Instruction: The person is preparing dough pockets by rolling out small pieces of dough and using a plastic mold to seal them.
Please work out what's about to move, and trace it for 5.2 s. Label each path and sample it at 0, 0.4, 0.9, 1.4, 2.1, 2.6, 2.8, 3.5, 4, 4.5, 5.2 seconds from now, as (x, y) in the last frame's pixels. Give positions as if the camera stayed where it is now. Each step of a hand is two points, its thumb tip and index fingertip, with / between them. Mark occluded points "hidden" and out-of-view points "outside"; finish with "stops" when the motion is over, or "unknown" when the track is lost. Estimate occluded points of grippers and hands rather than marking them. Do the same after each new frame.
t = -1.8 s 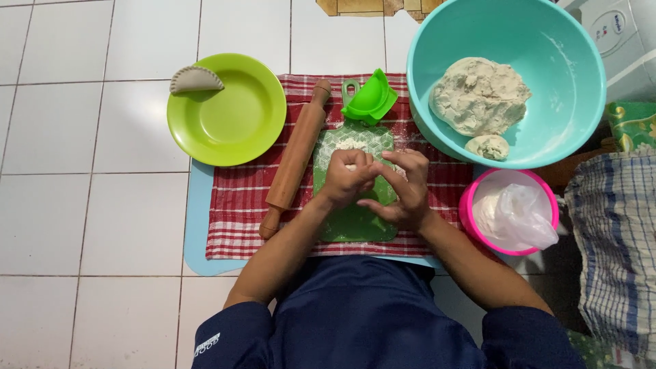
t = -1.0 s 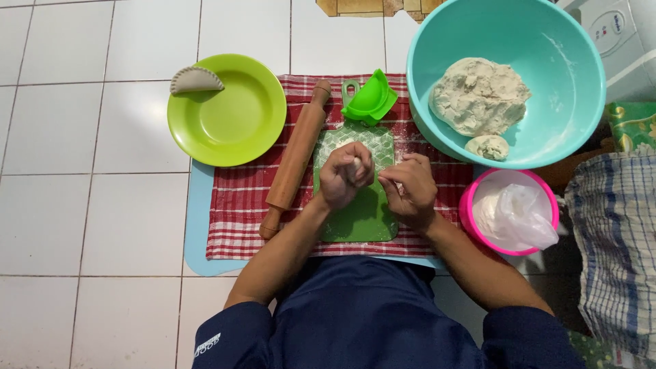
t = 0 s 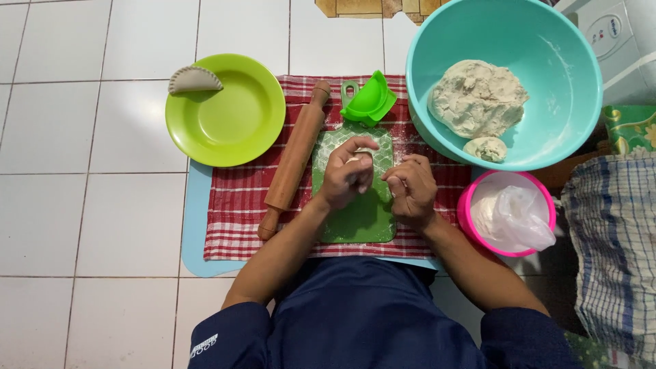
left hand: (368, 159)/(374, 148) (371, 155)/(363, 172) (377, 155)/(381, 149) (378, 163)/(365, 178) (368, 151)/(361, 174) (358, 147)/(369, 146) (368, 147)/(372, 142) (354, 140)/(360, 129) (361, 138)/(365, 141) (354, 137)/(366, 133) (355, 141)/(358, 165)
right hand: (390, 177)/(390, 185) (388, 179)/(387, 184) (385, 179)/(385, 181) (382, 182)/(382, 171) (381, 185)/(387, 164) stops

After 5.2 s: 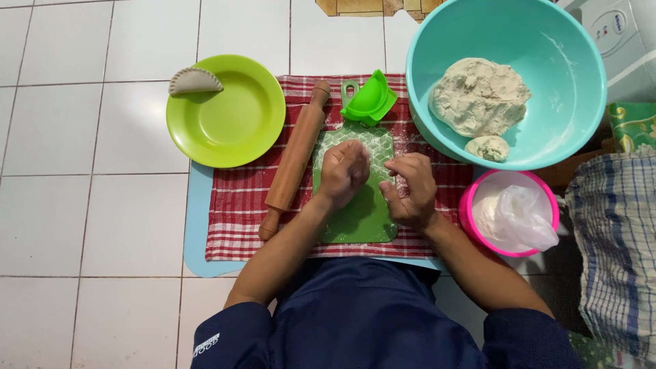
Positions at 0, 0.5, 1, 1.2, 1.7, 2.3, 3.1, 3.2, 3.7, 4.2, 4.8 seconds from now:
small dough ball: (364, 157) (368, 161) (382, 175) (387, 178) (379, 178) (379, 172) (378, 170) (379, 172) (380, 177) (369, 176) (372, 176)
left hand: (355, 141)/(358, 164) (382, 166)/(391, 137) (403, 181)/(406, 171) (387, 165)/(399, 164) (383, 170)/(391, 164) (389, 177)/(385, 152) (381, 164)/(385, 151) (377, 164)/(385, 151) (378, 165)/(384, 167) (388, 176)/(385, 156) (386, 170)/(384, 177)
right hand: (381, 183)/(385, 164) (362, 190)/(381, 152) (381, 178)/(383, 160) (379, 170)/(387, 162) (373, 175)/(378, 159) (381, 174)/(380, 161) (371, 174)/(384, 158) (373, 173)/(384, 160) (374, 177)/(381, 165) stops

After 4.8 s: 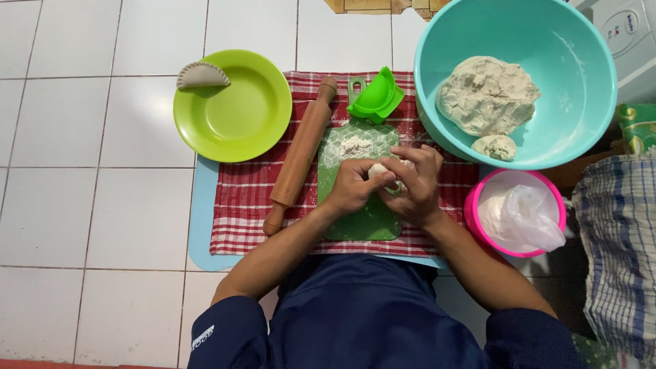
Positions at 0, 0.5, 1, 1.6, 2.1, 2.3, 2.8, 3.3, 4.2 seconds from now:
small dough ball: (378, 173) (384, 174) (384, 175) (386, 175) (383, 174) (388, 174) (388, 173) (388, 170) (383, 160)
left hand: (392, 167)/(390, 174) (394, 176)/(389, 171) (394, 178)/(387, 180) (395, 178)/(389, 180) (384, 160)/(395, 157) (389, 166)/(395, 156) (353, 140)/(363, 162) (370, 147)/(369, 148) (387, 165)/(384, 147)
right hand: (375, 175)/(383, 158) (384, 173)/(388, 159) (375, 178)/(383, 158) (380, 173)/(384, 160) (376, 173)/(386, 167) (377, 171)/(388, 160) (374, 177)/(391, 170) (371, 174)/(388, 166) (373, 168)/(389, 148)

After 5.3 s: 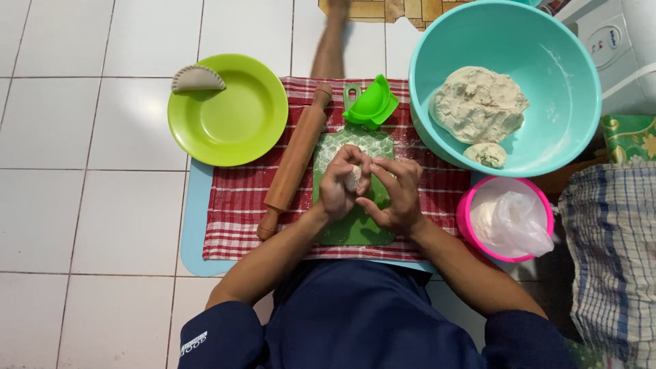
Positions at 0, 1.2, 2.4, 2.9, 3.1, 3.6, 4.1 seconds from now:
small dough ball: (353, 178) (367, 180) (369, 181) (373, 177) (380, 172) (373, 172) (346, 172)
left hand: (351, 164)/(359, 155) (376, 175)/(377, 151) (298, 249)/(295, 256) (356, 220)/(340, 196) (393, 176)/(392, 156) (377, 172)/(383, 160) (379, 175)/(356, 184)
right hand: (355, 199)/(370, 167) (360, 184)/(371, 168) (357, 190)/(375, 167) (364, 182)/(380, 165) (378, 178)/(388, 164) (373, 174)/(382, 161) (355, 197)/(369, 171)

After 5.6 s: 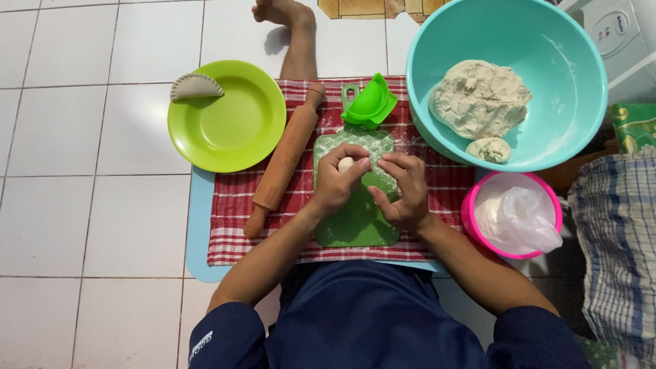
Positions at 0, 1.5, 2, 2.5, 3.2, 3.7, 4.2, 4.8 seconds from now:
small dough ball: (346, 165) (345, 171) (375, 180) (382, 179) (379, 179) stops
left hand: (369, 160)/(368, 155) (368, 162)/(360, 168) (387, 184)/(385, 149) (380, 176)/(388, 164) (383, 178)/(388, 163) (377, 169)/(381, 160) (380, 171)/(387, 161) (391, 198)/(390, 153)

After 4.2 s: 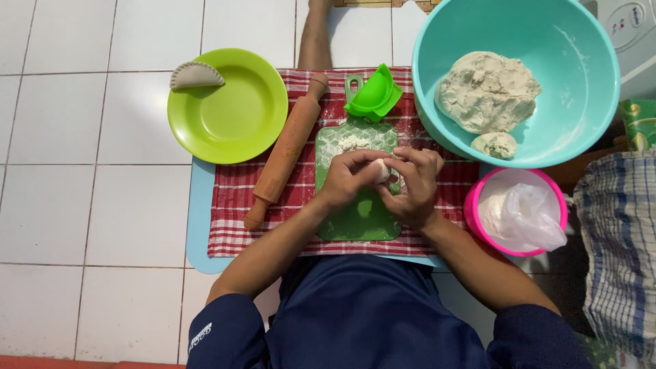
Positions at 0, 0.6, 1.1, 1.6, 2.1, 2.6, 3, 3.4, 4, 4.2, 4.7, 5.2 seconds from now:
small dough ball: (380, 170) (379, 175) (366, 169) (356, 169) (365, 167) (352, 167) (349, 169) (360, 169) (355, 167) (355, 174) (354, 167) (360, 160)
left hand: (384, 165)/(391, 155) (394, 193)/(394, 147) (385, 169)/(382, 160) (377, 164)/(371, 165) (367, 148)/(379, 146) (378, 154)/(382, 156) (378, 157)/(373, 165) (365, 146)/(374, 150) (378, 158)/(379, 164) (362, 160)/(376, 161) (376, 158)/(381, 160) (368, 151)/(370, 138)
right hand: (373, 174)/(386, 161) (377, 183)/(386, 161) (371, 189)/(389, 158) (380, 188)/(387, 158) (381, 186)/(387, 156) stops

